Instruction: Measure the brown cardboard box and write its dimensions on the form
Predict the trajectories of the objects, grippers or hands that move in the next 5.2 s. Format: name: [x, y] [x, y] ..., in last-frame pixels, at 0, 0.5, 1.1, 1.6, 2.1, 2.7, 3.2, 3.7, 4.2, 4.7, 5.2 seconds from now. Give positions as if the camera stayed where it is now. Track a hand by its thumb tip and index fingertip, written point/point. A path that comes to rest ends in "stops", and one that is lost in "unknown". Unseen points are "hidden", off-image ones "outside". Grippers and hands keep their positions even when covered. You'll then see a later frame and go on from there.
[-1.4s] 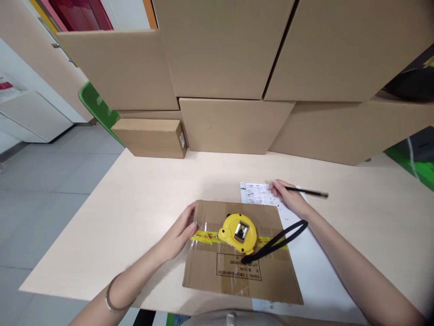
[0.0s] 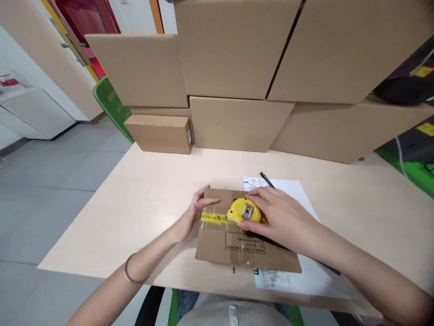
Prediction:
brown cardboard box with yellow tape: [244, 231] [244, 231] [244, 231] [244, 231] [244, 231] [244, 231] [244, 231] [244, 231] [244, 231] [246, 228] [252, 226]
yellow tape measure: [244, 212] [205, 211] [315, 222] [297, 220] [210, 211] [264, 254] [253, 176] [257, 186] [301, 233] [330, 222] [264, 194]
left hand: [192, 202]/[218, 201] [182, 199]/[209, 189] [206, 211]/[218, 201] [205, 210]/[218, 200] [187, 201]/[213, 194] [251, 294]/[252, 243] [250, 303]/[270, 274] [252, 304]/[268, 274] [208, 218]/[210, 208] [206, 206]/[206, 185] [208, 254]/[191, 193]
right hand: [239, 221]/[243, 205] [206, 223]/[200, 203] [314, 231]/[303, 214] [294, 231]/[285, 219] [216, 218]/[200, 209] [272, 260]/[257, 268] [261, 181]/[246, 183] [268, 189]/[251, 190] [300, 246]/[293, 229] [333, 213]/[315, 213] [256, 211]/[258, 196]

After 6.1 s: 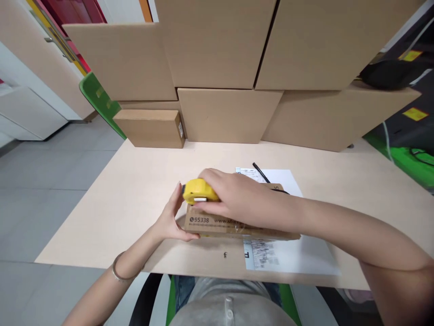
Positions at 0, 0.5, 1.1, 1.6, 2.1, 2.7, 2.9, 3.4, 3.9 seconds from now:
brown cardboard box with yellow tape: [240, 221] [241, 210] [239, 214] [231, 229] [233, 223] [235, 218] stops
yellow tape measure: [201, 191] [327, 200] [230, 190] [247, 183] [234, 220] [235, 217] stops
black pen: [264, 177] [264, 177] [264, 177] [264, 177] [264, 177] [263, 175] [285, 161] [298, 168] [293, 171]
left hand: [196, 240]/[181, 187] [198, 240]/[196, 196] [196, 241]/[184, 184] [186, 226]/[191, 187] unknown
right hand: [194, 206]/[203, 194] [320, 211]/[312, 202] [227, 206]/[238, 198] [241, 201]/[236, 175] [229, 223]/[231, 206] [262, 178]/[262, 178] [267, 171]/[265, 169] [265, 176]/[275, 178] [263, 177]/[276, 179]

